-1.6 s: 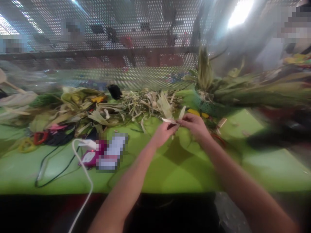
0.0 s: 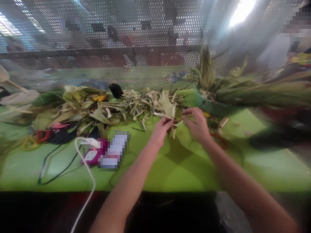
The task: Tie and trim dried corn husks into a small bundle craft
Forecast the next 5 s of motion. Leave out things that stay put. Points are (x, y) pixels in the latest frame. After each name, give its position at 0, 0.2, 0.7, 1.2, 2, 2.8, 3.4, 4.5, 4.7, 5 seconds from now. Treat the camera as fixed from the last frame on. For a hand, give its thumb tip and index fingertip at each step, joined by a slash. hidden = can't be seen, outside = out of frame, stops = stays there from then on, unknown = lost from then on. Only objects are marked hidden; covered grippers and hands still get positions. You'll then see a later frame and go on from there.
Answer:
left hand: (170, 121)/(168, 121) (168, 119)/(166, 122) (168, 120)/(165, 122) (167, 119)/(166, 121) (169, 122)/(168, 121) (173, 124)/(172, 125) (168, 120)/(166, 124) (165, 119)/(163, 124) (165, 126)/(164, 127) (166, 123)/(163, 127)
right hand: (176, 116)/(176, 114) (170, 122)/(170, 122) (173, 120)/(173, 119) (168, 127)/(169, 128) (171, 119)/(172, 121) (174, 117)/(177, 121) (169, 122)/(173, 125) (167, 126)/(169, 129) (165, 130)/(163, 121) (168, 126)/(166, 126)

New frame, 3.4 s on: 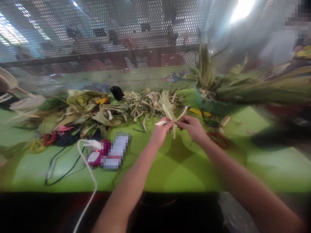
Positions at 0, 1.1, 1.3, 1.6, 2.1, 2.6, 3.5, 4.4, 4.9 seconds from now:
right hand: (169, 123)/(173, 125) (167, 127)/(169, 129) (165, 131)/(163, 121) (168, 126)/(166, 126) (173, 122)/(171, 122) (169, 126)/(165, 125) (170, 123)/(171, 122) (170, 123)/(170, 124) (172, 119)/(175, 119)

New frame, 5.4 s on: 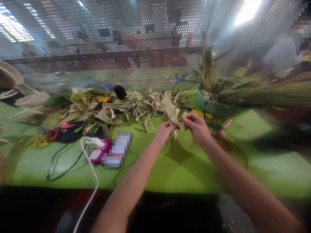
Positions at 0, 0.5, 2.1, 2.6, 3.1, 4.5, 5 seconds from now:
left hand: (171, 126)/(172, 128) (171, 129)/(168, 132) (172, 133)/(172, 133) (174, 129)/(172, 132) (174, 128)/(172, 131) (169, 119)/(167, 122) (168, 118)/(165, 125)
right hand: (176, 119)/(177, 120) (173, 125)/(171, 126) unknown

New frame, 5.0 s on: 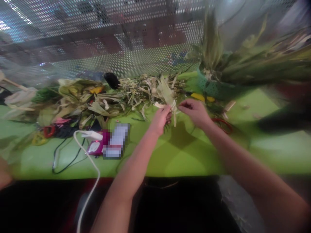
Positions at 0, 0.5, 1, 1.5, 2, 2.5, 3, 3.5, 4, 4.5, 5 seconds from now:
left hand: (166, 104)/(163, 112) (170, 106)/(169, 114) (175, 117)/(173, 121) (179, 115)/(179, 119) (168, 107)/(169, 106) (167, 105)/(168, 106) (163, 103)/(164, 107) (167, 105)/(164, 112) (168, 106)/(165, 112) (170, 110)/(170, 114) (165, 106)/(165, 106)
right hand: (172, 107)/(173, 109) (173, 104)/(179, 108) (170, 110)/(170, 110) (172, 104)/(174, 105) (175, 103)/(179, 104) (171, 112)/(170, 113) (170, 110)/(171, 110) (170, 109)/(170, 109) (171, 108)/(171, 108) (172, 105)/(173, 104) (167, 109)/(169, 111)

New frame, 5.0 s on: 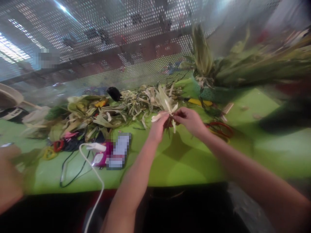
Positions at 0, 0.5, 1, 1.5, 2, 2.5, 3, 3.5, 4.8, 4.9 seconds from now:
left hand: (163, 114)/(163, 114) (161, 113)/(159, 115) (143, 104)/(162, 114) (168, 117)/(168, 121) (172, 120)/(171, 123) (169, 117)/(169, 121) (164, 115)/(164, 116) (163, 114)/(163, 117) (169, 117)/(168, 118) (166, 116)/(165, 118)
right hand: (165, 117)/(168, 118) (166, 117)/(168, 118) (168, 111)/(170, 112) (168, 113)/(171, 115) (167, 115)/(171, 116) (169, 112)/(171, 113) (166, 117)/(170, 120) (165, 122)/(161, 121) (170, 113)/(170, 114) (168, 116)/(169, 112)

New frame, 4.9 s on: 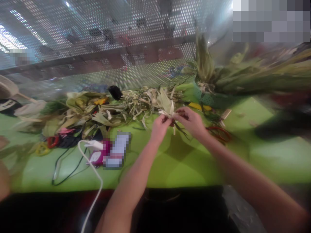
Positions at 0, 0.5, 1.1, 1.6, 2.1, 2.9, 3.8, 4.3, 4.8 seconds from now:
left hand: (168, 118)/(166, 120) (169, 123)/(170, 124) (168, 118)/(168, 120) (170, 120)/(171, 121) (166, 119)/(166, 121) (173, 125)/(169, 127) (171, 125)/(170, 127) (169, 126)/(168, 127) (169, 130)/(167, 130)
right hand: (169, 118)/(170, 114) (169, 120)/(170, 116) (169, 118)/(172, 120) (168, 117)/(172, 117) (167, 119)/(171, 120) (167, 119)/(175, 116) (168, 122)/(167, 122) (170, 122)/(170, 123) (171, 125)/(169, 127)

